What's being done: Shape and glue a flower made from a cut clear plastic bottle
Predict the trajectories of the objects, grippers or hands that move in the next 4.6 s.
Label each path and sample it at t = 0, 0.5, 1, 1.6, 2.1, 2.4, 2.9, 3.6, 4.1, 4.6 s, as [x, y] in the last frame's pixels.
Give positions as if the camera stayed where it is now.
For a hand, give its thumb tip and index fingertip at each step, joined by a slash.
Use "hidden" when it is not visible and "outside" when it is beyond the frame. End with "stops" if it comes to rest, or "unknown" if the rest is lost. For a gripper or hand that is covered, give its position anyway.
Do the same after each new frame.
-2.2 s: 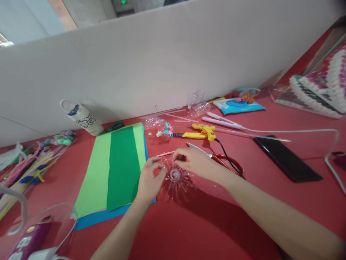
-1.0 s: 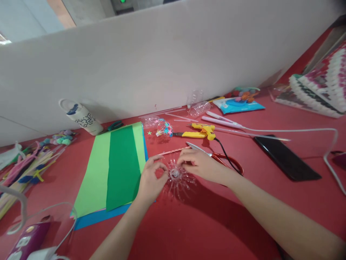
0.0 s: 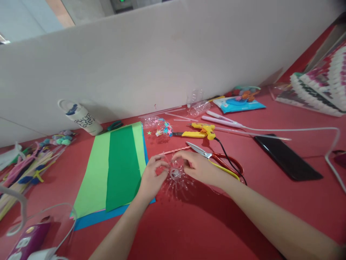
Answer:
clear plastic bottle flower: [176, 174] [177, 174] [177, 174] [177, 176] [176, 176] [176, 177] [179, 182] [178, 182] stops
thin clear plastic strip: [214, 191] [212, 195] hidden hidden hidden hidden hidden hidden hidden [179, 164]
left hand: [166, 169]/[170, 169] [167, 169]/[170, 171] [168, 167]/[169, 169] [167, 168]/[168, 172] [167, 161]/[170, 158] [173, 166]/[174, 168] [168, 175]/[167, 180] [171, 169]/[173, 171] [170, 170]/[171, 173] [163, 176]/[164, 180]
right hand: [189, 168]/[172, 162] [187, 171]/[171, 162] [184, 165]/[183, 170] [186, 165]/[185, 168] [182, 165]/[179, 169] [179, 166]/[178, 170] [180, 166]/[179, 170] [180, 165]/[177, 169] [194, 170]/[191, 167] [189, 163]/[182, 154]

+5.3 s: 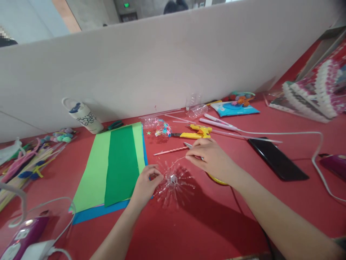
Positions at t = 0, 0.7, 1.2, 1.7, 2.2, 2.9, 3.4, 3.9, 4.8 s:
thin clear plastic strip: [178, 160] [182, 156] [173, 161] hidden hidden hidden [241, 150] [228, 148] [232, 152]
left hand: [161, 175]/[161, 179] [165, 167]/[164, 172] [160, 168]/[160, 172] [162, 163]/[163, 169] [161, 170]/[161, 174] [162, 173]/[161, 175] [164, 174]/[163, 176] [160, 173]/[161, 173] [163, 178]/[165, 179]
right hand: [189, 156]/[189, 162] [207, 159]/[204, 161] [191, 174]/[182, 152] [170, 164]/[168, 169] [172, 162]/[168, 166] [172, 166]/[170, 170] [170, 164]/[170, 169] [171, 166]/[173, 171] [180, 166]/[175, 171]

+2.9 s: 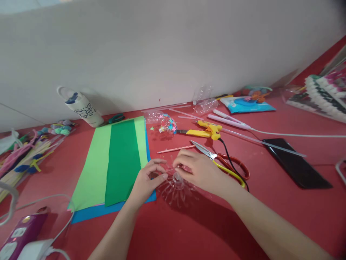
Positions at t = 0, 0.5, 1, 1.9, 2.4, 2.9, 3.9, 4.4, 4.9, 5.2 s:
clear plastic bottle flower: [178, 179] [177, 179] [178, 177] [178, 179] [181, 181] [182, 181] [190, 181] [191, 183] [190, 183] [185, 180]
thin clear plastic strip: hidden [266, 155] [248, 152] [254, 158] [242, 149] [240, 142] [179, 165] [183, 167] [185, 165] [184, 164]
left hand: [167, 174]/[166, 177] [169, 176]/[169, 177] [165, 175]/[166, 175] [168, 180]/[171, 182] [168, 179]/[175, 173] [173, 176]/[178, 182] [174, 176]/[176, 170] [175, 173]/[175, 173] [178, 171]/[181, 172] [175, 169]/[178, 170]
right hand: [179, 168]/[177, 172] [177, 167]/[177, 172] [178, 168]/[180, 173] [188, 169]/[182, 174] [196, 177]/[192, 183] [190, 172]/[186, 178] [191, 162]/[185, 164] [196, 164]/[193, 166] [199, 164]/[195, 167] [196, 163]/[194, 167]

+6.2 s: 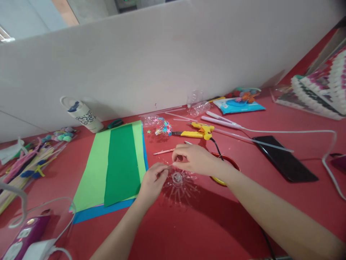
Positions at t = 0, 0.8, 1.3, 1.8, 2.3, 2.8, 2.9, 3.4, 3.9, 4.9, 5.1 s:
left hand: [167, 170]/[172, 173] [166, 173]/[173, 170] [171, 177]/[172, 178] [169, 176]/[174, 174] [167, 164]/[174, 166] [173, 173]/[174, 175] [173, 173]/[174, 176] [173, 178]/[171, 180] [174, 182]/[173, 183] stops
right hand: [177, 161]/[177, 163] [176, 157]/[174, 164] [187, 168]/[186, 173] [184, 169]/[182, 172] [182, 170]/[179, 174] [181, 170]/[178, 173] [180, 170]/[178, 174] [180, 173]/[181, 176] [181, 171]/[179, 172] [192, 178]/[194, 182] [190, 177]/[192, 181]

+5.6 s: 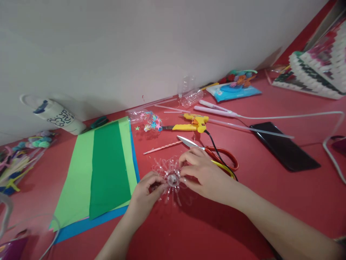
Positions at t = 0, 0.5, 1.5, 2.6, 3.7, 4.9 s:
clear plastic bottle flower: [172, 180] [173, 180] [175, 182] [176, 184] [177, 186] [178, 187]
left hand: [166, 184]/[165, 188] [166, 183]/[165, 189] [163, 176]/[162, 182] [166, 190]/[160, 192] [165, 185]/[162, 183] [166, 182]/[165, 187]
right hand: [182, 177]/[184, 182] [181, 176]/[181, 180] [183, 177]/[184, 183] [193, 175]/[194, 179] [178, 163]/[173, 163] [182, 158]/[176, 154]

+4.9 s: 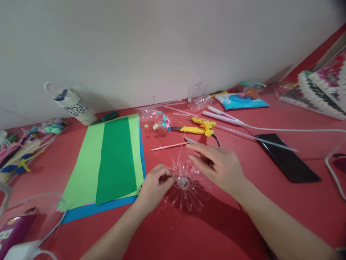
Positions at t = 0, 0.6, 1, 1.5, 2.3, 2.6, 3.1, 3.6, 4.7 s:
left hand: [173, 177]/[172, 182] [177, 181]/[174, 183] [174, 179]/[173, 179] [169, 183]/[174, 174] [179, 198]/[175, 188] [182, 196]/[173, 172] [174, 187]/[169, 167] [179, 183]/[178, 183] [171, 178]/[172, 183]
right hand: [193, 155]/[186, 151] [201, 179]/[200, 184] [189, 188]/[189, 194] [191, 188]/[186, 191] [196, 180]/[193, 185] [191, 184]/[184, 182] [186, 168]/[178, 173] [184, 168]/[180, 169] [181, 168]/[180, 172]

